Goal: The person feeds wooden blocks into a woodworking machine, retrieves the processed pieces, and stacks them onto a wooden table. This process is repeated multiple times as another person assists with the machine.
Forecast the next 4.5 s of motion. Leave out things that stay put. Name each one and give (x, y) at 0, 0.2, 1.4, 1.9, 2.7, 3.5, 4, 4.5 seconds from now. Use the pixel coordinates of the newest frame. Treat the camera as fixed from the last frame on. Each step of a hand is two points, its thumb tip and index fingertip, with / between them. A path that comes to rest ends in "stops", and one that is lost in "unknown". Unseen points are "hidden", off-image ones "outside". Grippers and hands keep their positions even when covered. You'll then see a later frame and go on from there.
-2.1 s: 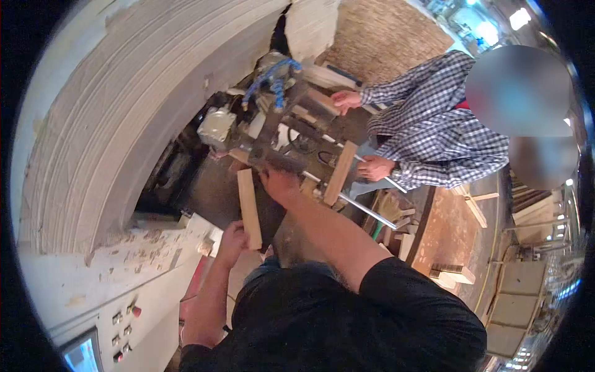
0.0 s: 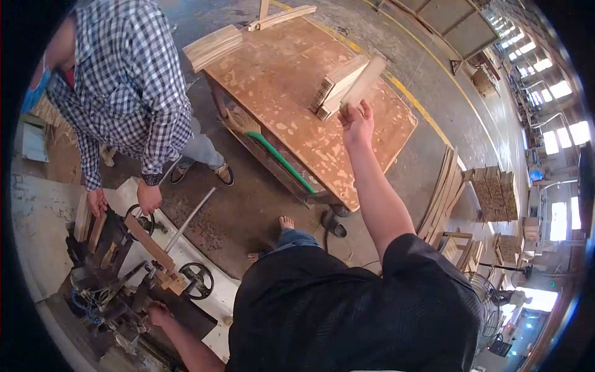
light wooden block: (141, 321) (142, 320) hidden (147, 319) (149, 305) stops
light wooden block: (363, 83) (354, 100) (347, 87) (338, 98) stops
light wooden block: (149, 242) (149, 242) (149, 242) (149, 242) (152, 233) (170, 249) (171, 244) (184, 248)
right hand: (347, 106)/(354, 97) (342, 108)/(351, 107) (323, 111)/(333, 100) (259, 170)/(259, 160) (165, 234)/(169, 232) (183, 242)/(180, 235) (190, 237)/(188, 231) (201, 234)/(195, 231)

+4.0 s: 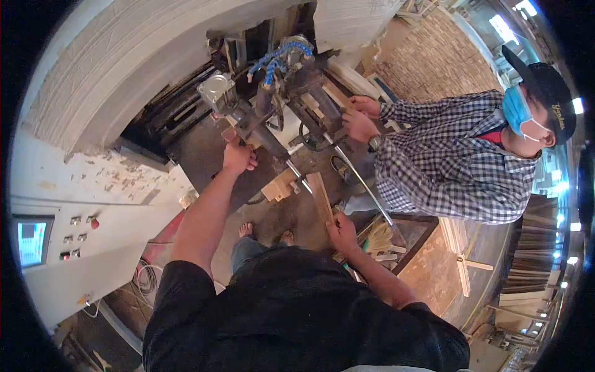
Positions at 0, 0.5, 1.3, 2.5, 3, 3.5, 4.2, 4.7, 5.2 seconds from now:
light wooden block: (322, 199) (317, 213) (322, 209) (244, 177) (256, 183) (245, 180) (244, 171) (246, 197) (233, 174)
left hand: (251, 147)/(249, 139) (255, 151)/(252, 146) (271, 190)/(267, 183) (240, 182)/(239, 172) (242, 186)/(243, 174) (234, 183)/(236, 171) (230, 180)/(232, 171) (229, 185)/(235, 172) (234, 184)/(237, 174)
right hand: (328, 224)/(333, 221) (330, 236)/(333, 230) (335, 234)/(337, 226) (337, 238)/(344, 223) (333, 233)/(340, 234) (332, 231)/(333, 235) (338, 238)/(350, 228) (337, 237)/(350, 231) (342, 238)/(353, 234)

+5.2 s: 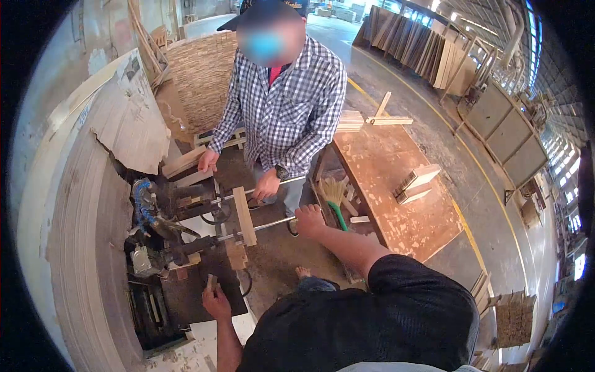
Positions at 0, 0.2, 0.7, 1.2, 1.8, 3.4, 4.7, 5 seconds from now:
light wooden block: (184, 261) (184, 261) (184, 261) (184, 261) (182, 262) (313, 204) (421, 189) (422, 188)
light wooden block: (212, 285) (224, 289) (223, 296) (233, 296) (196, 329) (178, 269) (181, 264) (181, 264)
left hand: (220, 287)/(213, 282) (220, 291)/(212, 282) (220, 288)/(211, 281) (220, 293)/(211, 286) (220, 326)/(212, 328) (189, 258)/(195, 267) (241, 267)/(216, 266) (242, 268)/(215, 266)
right hand: (299, 224)/(300, 214) (299, 223)/(299, 215) (297, 223)/(299, 214) (245, 264)/(238, 255) (193, 270)/(196, 257) (337, 228)/(336, 223) (405, 197)/(420, 192) (406, 197)/(417, 190)

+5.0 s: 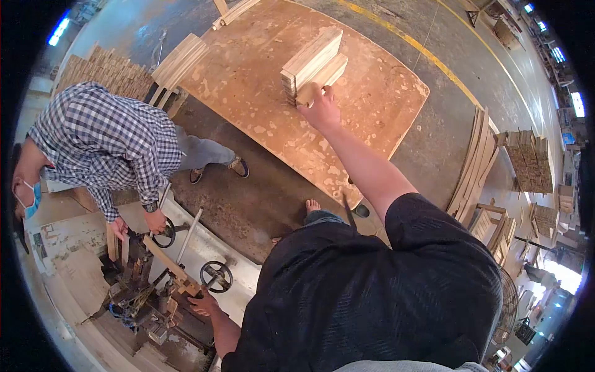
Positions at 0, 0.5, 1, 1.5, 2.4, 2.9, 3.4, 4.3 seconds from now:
left hand: (202, 285)/(187, 298) (206, 285)/(188, 297) (203, 287)/(187, 300) (208, 296)/(194, 299) (319, 278)/(320, 282) (304, 288)/(306, 284) (316, 336)/(308, 320) (313, 327)/(310, 309)
right hand: (301, 108)/(316, 85) (297, 115)/(313, 90) (251, 243)/(237, 235) (194, 246)/(182, 240) (198, 241)/(196, 231) (194, 233)/(187, 226) (198, 242)/(191, 239) (194, 241)/(191, 234)

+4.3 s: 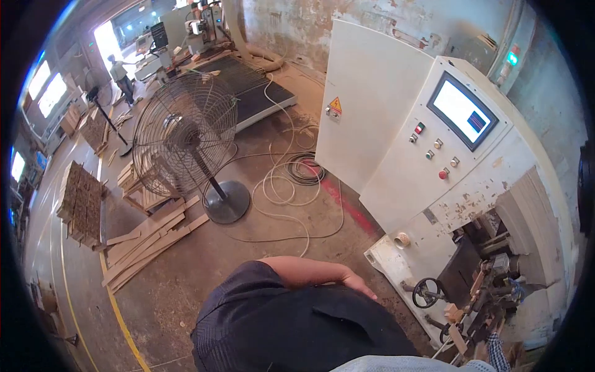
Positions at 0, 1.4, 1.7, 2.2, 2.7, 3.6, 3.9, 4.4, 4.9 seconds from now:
left hand: (377, 299)/(370, 312) (498, 224)/(498, 208) (516, 187)/(516, 145) unknown
right hand: (426, 354)/(426, 356) (424, 358)/(425, 362) (427, 357)/(428, 363) (423, 358)/(427, 360) (447, 355)/(436, 362) (423, 359)/(425, 363) (426, 358)/(426, 363) (426, 358)/(424, 364) (443, 340)/(440, 344)

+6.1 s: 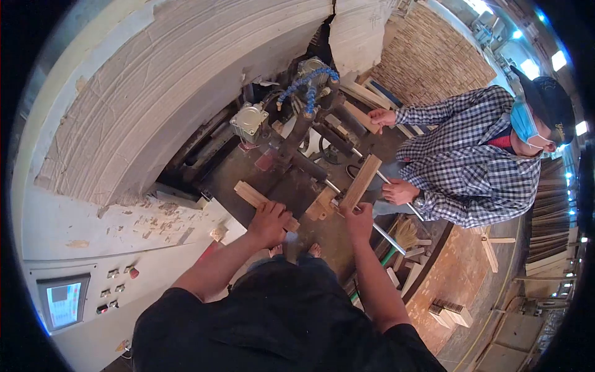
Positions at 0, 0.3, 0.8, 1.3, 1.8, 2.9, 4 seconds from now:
light wooden block: (264, 206) (264, 203) (254, 197) (263, 207) (317, 240) (449, 330) (453, 319)
light wooden block: (361, 183) (361, 182) (287, 180) (259, 155) (268, 157) (249, 146) (251, 150)
left hand: (283, 227)/(289, 214) (289, 230)/(297, 219) (294, 207)/(293, 197) (265, 159)/(258, 154) (277, 163)/(276, 160) (267, 153)/(272, 156) (270, 154)/(270, 157)
right hand: (343, 207)/(359, 207) (341, 203)/(359, 205) (296, 223)/(307, 203) (274, 228)/(276, 208) (326, 266)/(332, 250) (443, 326)/(440, 330) (437, 311)/(448, 316)

